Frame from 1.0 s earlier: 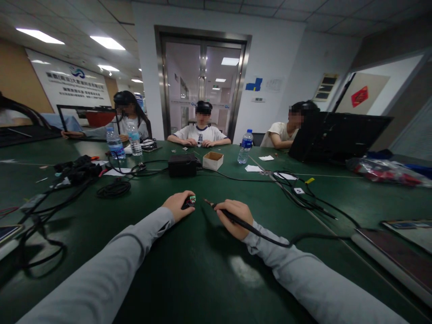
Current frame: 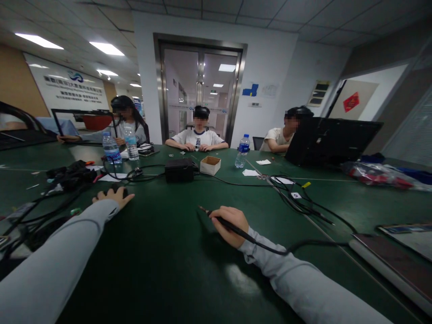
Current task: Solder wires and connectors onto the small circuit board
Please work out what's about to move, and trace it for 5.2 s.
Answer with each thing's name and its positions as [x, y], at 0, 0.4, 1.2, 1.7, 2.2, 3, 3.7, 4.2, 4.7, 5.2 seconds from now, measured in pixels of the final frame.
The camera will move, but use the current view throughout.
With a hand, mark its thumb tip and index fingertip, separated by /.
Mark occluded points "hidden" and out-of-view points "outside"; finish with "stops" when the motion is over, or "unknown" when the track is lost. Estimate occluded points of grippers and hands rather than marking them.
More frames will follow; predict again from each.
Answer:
coiled black cable with small circuit board: [139, 197] [162, 197] [190, 227] stops
right hand: [214, 218]/[211, 220] [215, 217]/[211, 219] [219, 210]/[215, 211] [218, 212]/[215, 214] [214, 222]/[210, 223] stops

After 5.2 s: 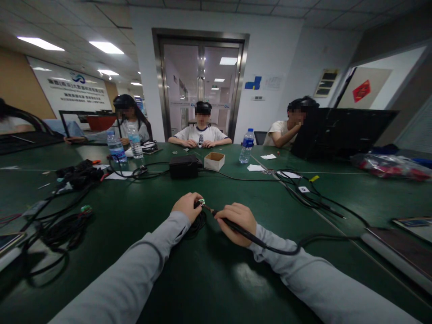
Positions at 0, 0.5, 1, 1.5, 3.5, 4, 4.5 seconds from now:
black soldering iron: [229, 223] [229, 223] [230, 222] [235, 212] [233, 216] stops
coiled black cable with small green circuit board: [65, 229] [65, 229] [65, 229] [65, 229] [65, 229] [107, 217] [129, 210]
coiled black cable with small circuit board: [196, 222] [196, 223] [196, 222] [196, 222] [116, 196] stops
right hand: [220, 219]/[216, 220] [220, 219]/[216, 220] [221, 218]/[217, 219] [225, 207]/[221, 209] [222, 211]/[220, 214] stops

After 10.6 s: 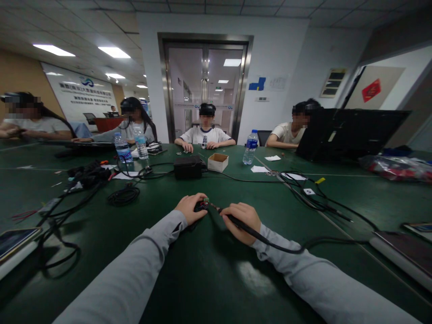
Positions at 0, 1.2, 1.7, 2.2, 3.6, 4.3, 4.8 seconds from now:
coiled black cable with small green circuit board: [200, 207] [74, 230] [78, 226] stops
coiled black cable with small circuit board: [124, 195] [124, 195] [136, 187] [199, 208] [198, 215] stops
left hand: [206, 212]/[207, 200] [110, 198]/[102, 194] [149, 188]/[138, 182] [202, 209]/[197, 191] [200, 205]/[204, 200] stops

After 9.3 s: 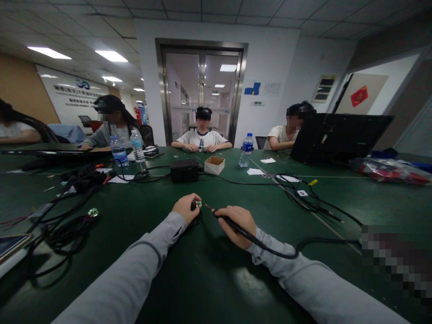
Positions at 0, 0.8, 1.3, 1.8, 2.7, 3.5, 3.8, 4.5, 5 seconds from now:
coiled black cable with small green circuit board: [69, 232] [69, 232] [105, 228] [130, 225] [193, 207] stops
coiled black cable with small circuit board: [194, 218] [181, 209] [120, 197] stops
left hand: [197, 208]/[200, 203] [187, 231]/[192, 215] unknown

